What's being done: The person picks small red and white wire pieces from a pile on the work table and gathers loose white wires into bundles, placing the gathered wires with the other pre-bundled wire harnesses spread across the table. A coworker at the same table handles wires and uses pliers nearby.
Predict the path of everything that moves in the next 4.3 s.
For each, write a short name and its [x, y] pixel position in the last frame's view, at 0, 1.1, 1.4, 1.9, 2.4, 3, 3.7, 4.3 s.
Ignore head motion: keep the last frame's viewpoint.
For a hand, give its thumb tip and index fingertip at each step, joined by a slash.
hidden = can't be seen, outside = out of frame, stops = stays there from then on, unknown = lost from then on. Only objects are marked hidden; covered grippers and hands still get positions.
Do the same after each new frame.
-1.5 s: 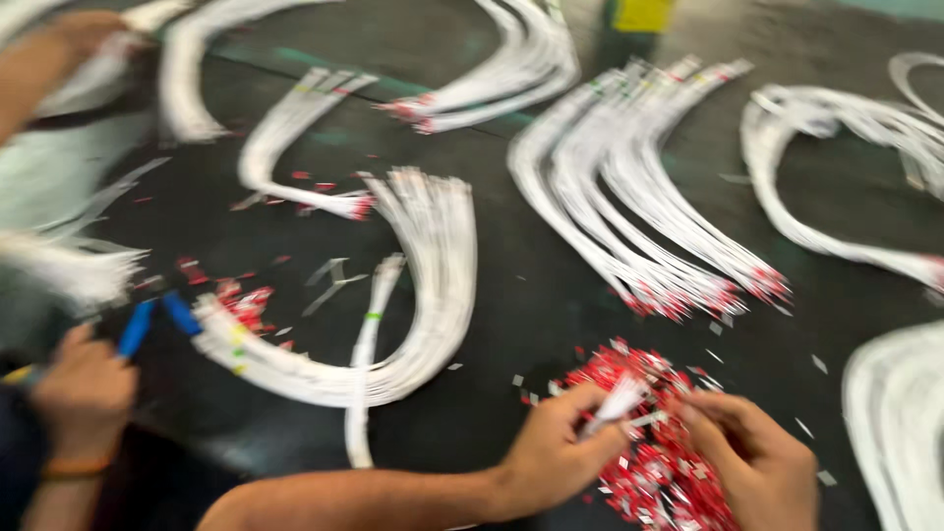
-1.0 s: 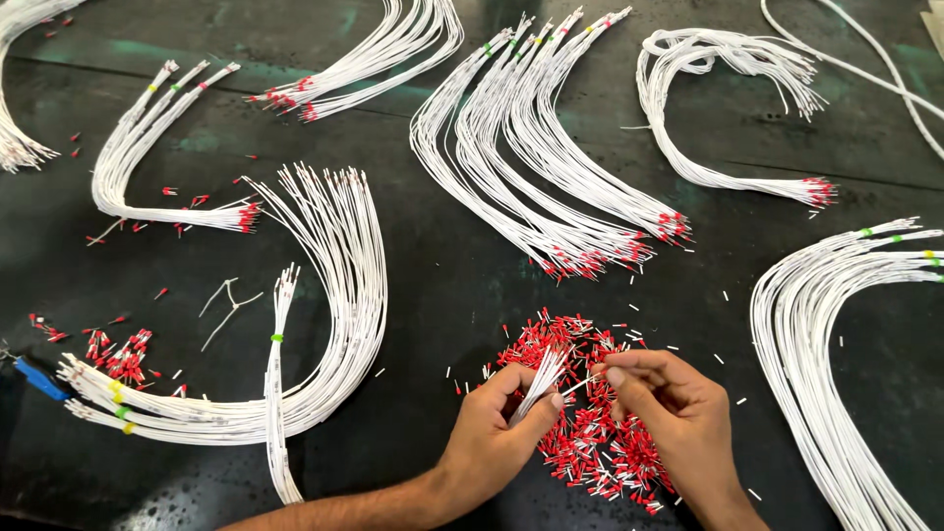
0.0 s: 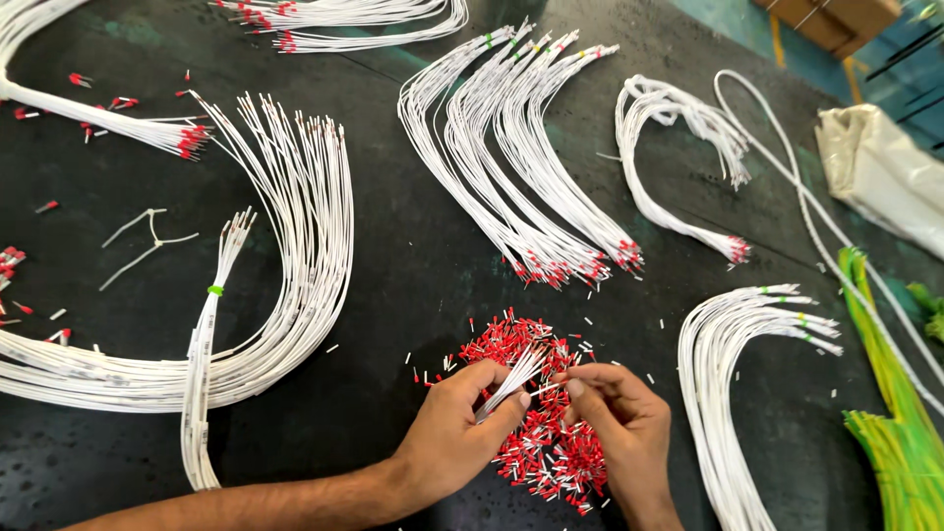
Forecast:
small bundle of white wires: [513, 381] [528, 380] [522, 383] [513, 361] [502, 355] [497, 364] stops
left hand: [523, 401]/[520, 401] [511, 406]/[507, 417] [509, 410]/[517, 428] [508, 383]/[524, 379] [487, 377]/[508, 385] [504, 395]/[504, 392] stops
right hand: [578, 389]/[570, 376] [528, 436]/[529, 414] [549, 421]/[555, 405] [565, 393]/[572, 372] [560, 380]/[547, 359] [573, 381]/[561, 364] [559, 388]/[547, 370] [529, 431]/[535, 409]

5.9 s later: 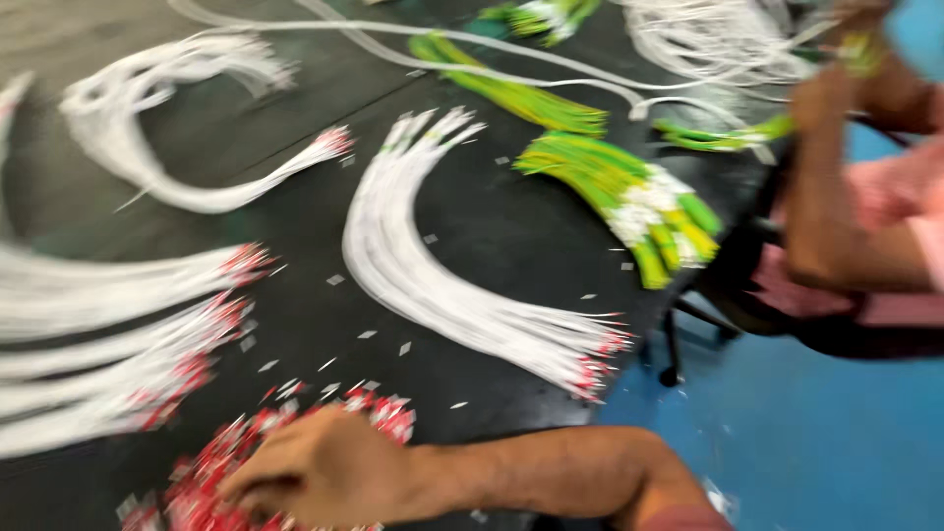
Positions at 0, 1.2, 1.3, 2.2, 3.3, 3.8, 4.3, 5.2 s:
small bundle of white wires: hidden [236, 525] [233, 525] [223, 518] [237, 522] [239, 519] [220, 525] [232, 497]
red wire ferrule: hidden [263, 465] [264, 462] [281, 442] [269, 448] [272, 449] hidden hidden
right hand: [270, 504]/[240, 494] [279, 454]/[265, 453] [281, 453]/[267, 451] [297, 446]/[290, 429] [286, 439]/[274, 432] [289, 440]/[276, 434] [283, 474]/[267, 446] [356, 408]/[359, 405]

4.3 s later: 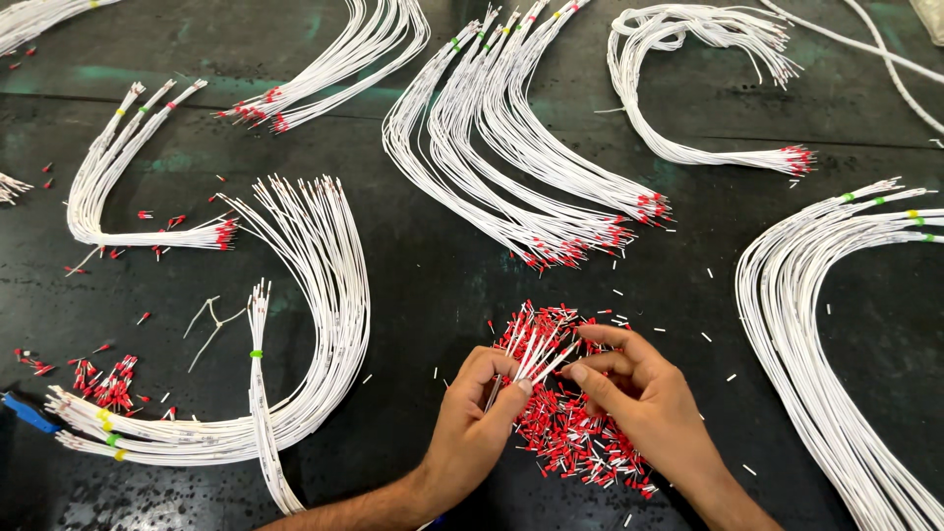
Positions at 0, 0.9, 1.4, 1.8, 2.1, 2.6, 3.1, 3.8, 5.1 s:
small bundle of white wires: [528, 366] [545, 356] [544, 353] [541, 355] [548, 360] [538, 371] [545, 377] [546, 386] [567, 382]
red wire ferrule: hidden hidden [623, 327] [625, 329] [626, 332] [606, 344] [604, 348] [619, 352] [688, 310]
left hand: [525, 388]/[523, 391] [541, 384]/[539, 387] [542, 385]/[539, 387] [547, 387]/[540, 390] [552, 396]/[542, 388] [549, 402]/[536, 404] [552, 405]/[540, 409] [557, 417]/[544, 414] [565, 434]/[560, 421]
right hand: [581, 375]/[579, 345] [619, 374]/[624, 374] [635, 343]/[635, 327] [640, 339]/[642, 331] [641, 338]/[641, 325] [626, 354]/[621, 339] [622, 356]/[615, 343] [637, 357]/[631, 341] [683, 292]/[679, 287]

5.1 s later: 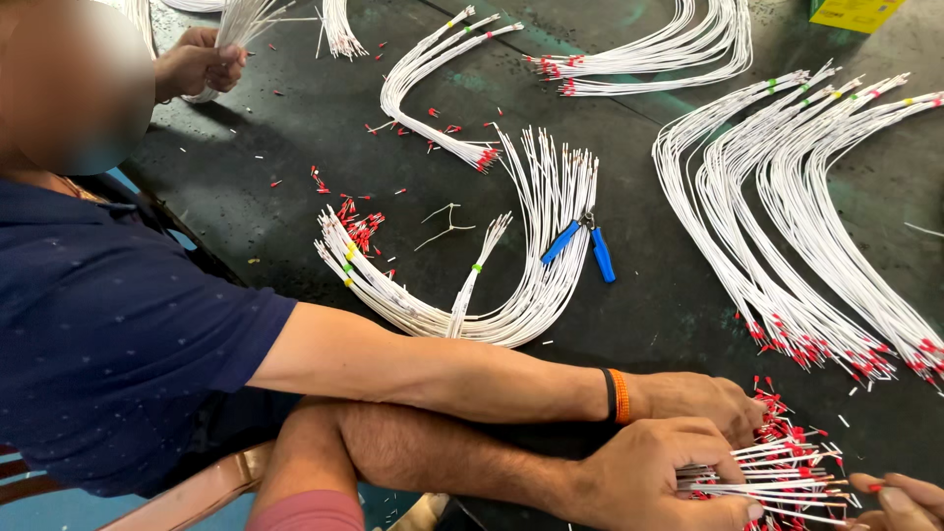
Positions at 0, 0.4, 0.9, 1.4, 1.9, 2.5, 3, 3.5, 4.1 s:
small bundle of white wires: [752, 476] [757, 488] [759, 487] [743, 430] [712, 438] [720, 443] [719, 442] [696, 429] [716, 430]
red wire ferrule: [876, 487] [869, 487] [865, 487] [814, 471] [801, 474] [805, 475] [790, 474] hidden hidden
left hand: [728, 524]/[714, 506] outside/[718, 513] [733, 526]/[718, 508] [735, 461]/[707, 465] [718, 477]/[691, 468] [724, 483]/[691, 473] [722, 482]/[693, 472] [700, 456]/[701, 449] [720, 464]/[712, 472]
right hand: [883, 465]/[878, 457] [878, 470]/[877, 463] [875, 474]/[870, 471] [827, 491]/[822, 480] [828, 494]/[824, 479] [833, 493]/[830, 478] [812, 493]/[810, 481] [741, 488]/[790, 453] [716, 510]/[732, 494]

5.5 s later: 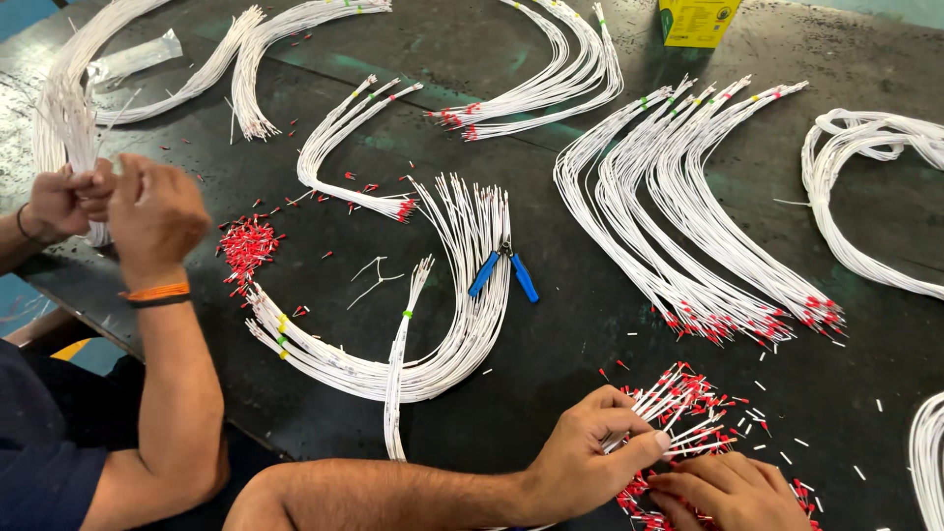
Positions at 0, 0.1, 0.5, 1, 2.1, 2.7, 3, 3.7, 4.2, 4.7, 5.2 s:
small bundle of white wires: [661, 414] [659, 414] [660, 415] [648, 412] [645, 422] [644, 425] [644, 426] [643, 424] [638, 424] [642, 423] [643, 432]
left hand: [658, 446]/[656, 450] [656, 444]/[654, 452] [651, 466]/[651, 450] [654, 452]/[642, 450] [654, 462]/[640, 463] [655, 464]/[640, 462] [655, 465]/[640, 465] [650, 460]/[638, 457] [638, 463]/[640, 458] [642, 459]/[640, 463] [651, 469]/[634, 481]
right hand: [658, 502]/[665, 485] [667, 494]/[672, 476] [700, 492]/[714, 482] [720, 456]/[726, 433] [750, 459]/[743, 439] [746, 462]/[740, 441] [748, 464]/[742, 442] [718, 466]/[720, 437] [658, 508]/[654, 479] [706, 474]/[707, 443] [747, 461]/[742, 441]

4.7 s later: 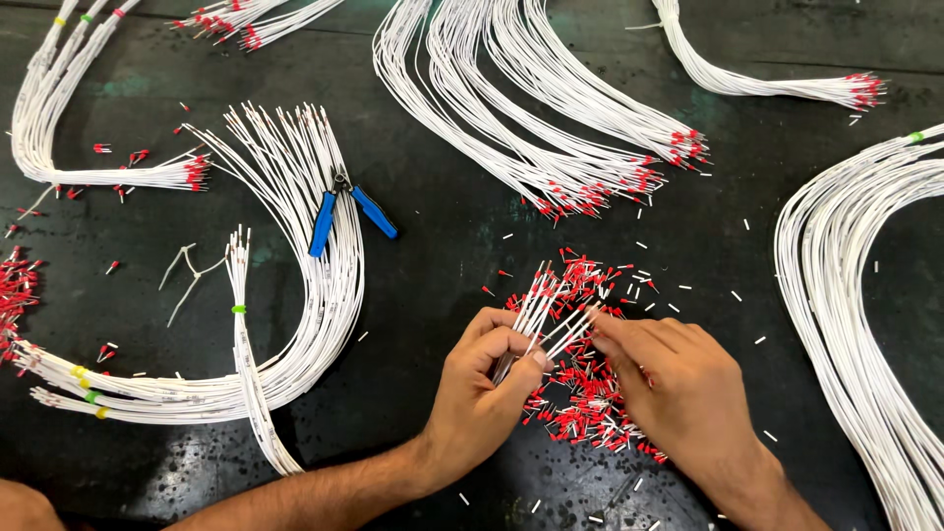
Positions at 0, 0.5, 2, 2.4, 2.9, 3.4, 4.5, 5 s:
left hand: [538, 361]/[538, 365] [548, 368]/[536, 385] [557, 371]/[547, 382] [558, 370]/[549, 380] [556, 371]/[548, 383] [556, 370]/[549, 381] [551, 360]/[544, 372] [549, 356]/[543, 366]
right hand: [600, 351]/[594, 322] [632, 328]/[625, 308] [640, 326]/[629, 305] [645, 325]/[633, 306] [642, 330]/[633, 311] [639, 331]/[631, 310] [595, 358]/[610, 315] [588, 372]/[580, 350]

